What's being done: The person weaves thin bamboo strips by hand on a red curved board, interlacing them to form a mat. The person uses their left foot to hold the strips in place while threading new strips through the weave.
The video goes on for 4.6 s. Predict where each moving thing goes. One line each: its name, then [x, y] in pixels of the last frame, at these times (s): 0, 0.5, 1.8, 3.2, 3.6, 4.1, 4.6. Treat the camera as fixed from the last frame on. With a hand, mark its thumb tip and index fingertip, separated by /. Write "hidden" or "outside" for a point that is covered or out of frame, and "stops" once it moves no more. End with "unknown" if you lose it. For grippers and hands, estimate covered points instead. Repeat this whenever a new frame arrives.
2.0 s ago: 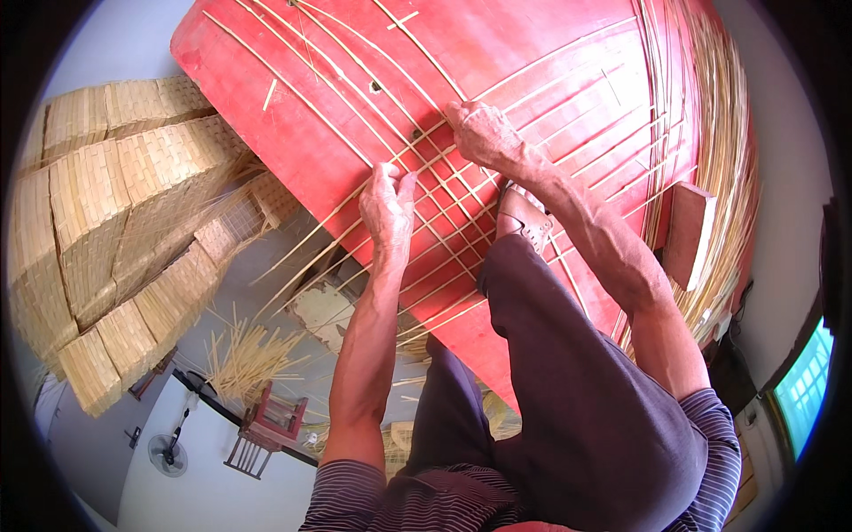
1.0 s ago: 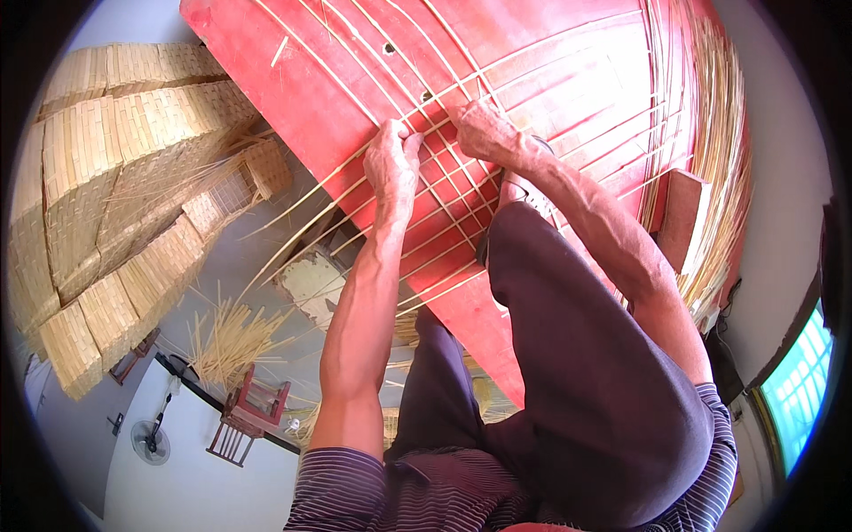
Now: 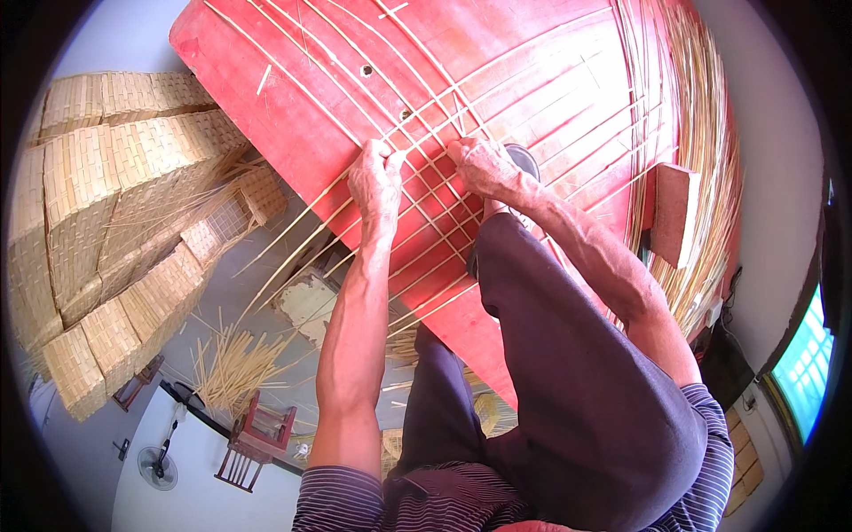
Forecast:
thin bamboo strip: [423, 106] [430, 107] [417, 102] [404, 115] stops
left hand: [402, 153]/[386, 156] [400, 153]/[384, 156] [402, 155]/[386, 156] [341, 140]/[338, 138] [334, 132]/[324, 129] [351, 138]/[341, 130] [387, 154]/[370, 150]
right hand: [459, 164]/[461, 158] [462, 163]/[460, 157] [464, 120]/[465, 116] [422, 181]/[431, 173] [410, 197]/[426, 172] [412, 197]/[426, 170] [435, 159]/[437, 152]

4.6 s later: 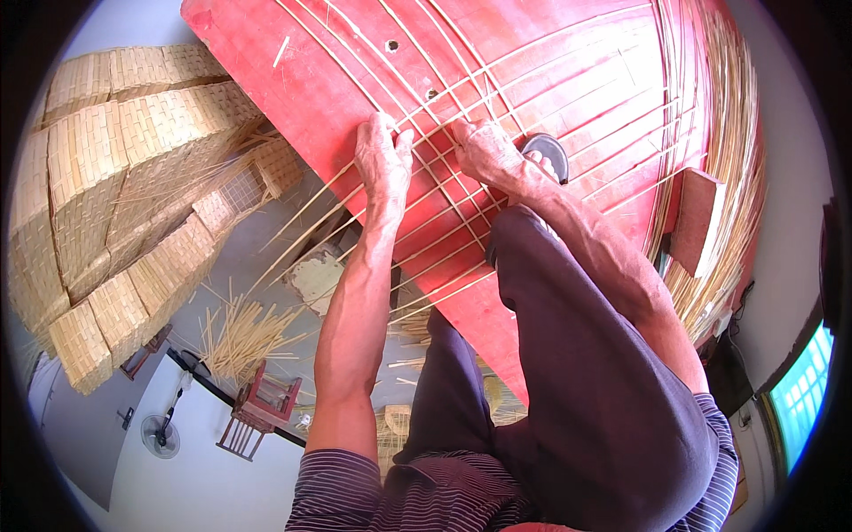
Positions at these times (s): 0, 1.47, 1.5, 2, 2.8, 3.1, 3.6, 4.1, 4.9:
thin bamboo strip: [439, 97] [439, 97] [439, 97] [439, 97] [439, 97] [504, 43] [494, 59] [502, 64] [502, 64]
thin bamboo strip: [330, 60] [316, 41] stops
thin bamboo strip: [359, 60] [359, 60] [359, 60] [359, 60] [359, 60] [359, 60] [359, 60] [333, 13] outside
thin bamboo strip: [422, 53] [422, 53] [422, 53] [422, 53] [422, 53] [422, 53] [422, 53] outside outside
thin bamboo strip: [465, 40] [465, 40] [465, 40] [465, 40] [465, 40] [465, 40] [465, 40] [465, 40] outside
left hand: [411, 133]/[393, 128] [409, 136]/[388, 126] [409, 135]/[388, 127] [409, 133]/[392, 117] [402, 148]/[394, 116] [403, 151]/[399, 123] [395, 136]/[388, 117] [347, 46]/[351, 62] [435, 20]/[430, 16]
right hand: [461, 141]/[463, 135] [539, 144]/[545, 149] [559, 153]/[562, 161] [566, 230]/[559, 237] [522, 66]/[526, 88] [500, 59]/[507, 75] [510, 55]/[515, 69] [421, 67]/[432, 70] [452, 45]/[453, 45]

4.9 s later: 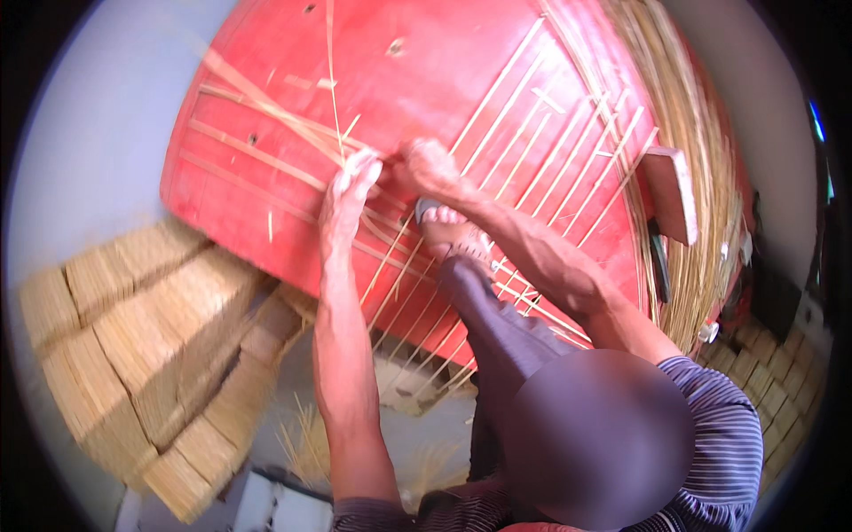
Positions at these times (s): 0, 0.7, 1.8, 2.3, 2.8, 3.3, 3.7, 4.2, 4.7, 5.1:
thin bamboo strip: hidden [626, 169] [699, 129] [440, 167] [376, 99] [379, 165] [380, 173] [381, 182] [384, 191] [396, 195]
thin bamboo strip: [286, 120] [267, 84] [254, 109] [262, 142] [260, 154] [298, 170] stops
thin bamboo strip: [300, 120] [237, 140] [239, 142] [252, 157] [269, 153] hidden hidden hidden hidden hidden
thin bamboo strip: [319, 130] [224, 157] [244, 155] [279, 201] [295, 138] [331, 128] stops
left hand: [378, 161]/[373, 149] [327, 147]/[333, 141] [253, 166]/[298, 135] [305, 169]/[313, 129] [277, 191]/[275, 181] [319, 256]/[319, 248] [327, 250]/[328, 247] [331, 250]/[331, 248] [341, 253]/[343, 250] [355, 259]/[356, 256]
right hand: [402, 165]/[403, 162] [632, 165]/[635, 173] [695, 133]/[695, 139] [450, 177]/[444, 172] [445, 65]/[457, 66] [422, 115]/[435, 99] [426, 113]/[439, 97] [419, 111]/[426, 102] [414, 144]/[419, 142] [426, 150]/[430, 147]

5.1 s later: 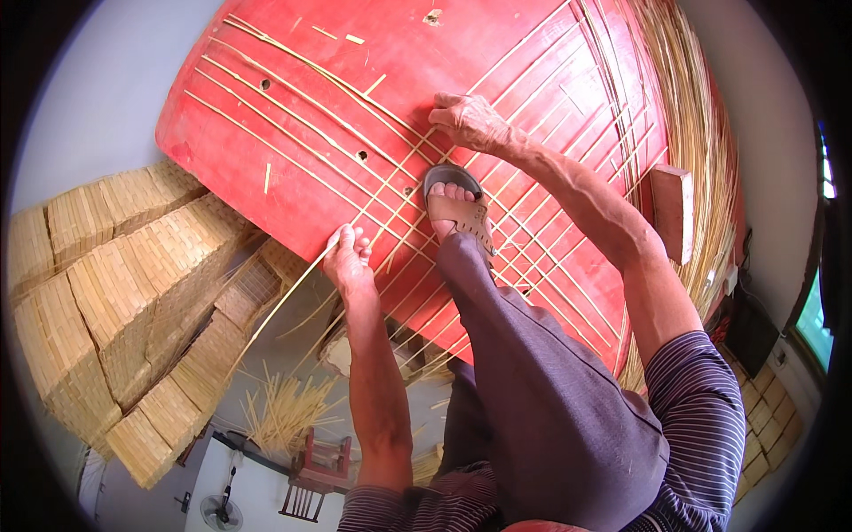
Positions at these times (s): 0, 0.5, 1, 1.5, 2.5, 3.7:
thin bamboo strip: [286, 157] [286, 157] [286, 157] [283, 150] [272, 142] [273, 100]
left hand: [345, 226]/[346, 224] [349, 232]/[356, 237] [321, 188]/[315, 189] [324, 183]/[317, 183] [319, 149]/[324, 148] [310, 91]/[313, 103]
right hand: [438, 125]/[443, 123] [435, 125]/[440, 123] [406, 139]/[408, 140] [406, 142]/[397, 143] [402, 136]/[403, 136] [645, 210]/[649, 211]

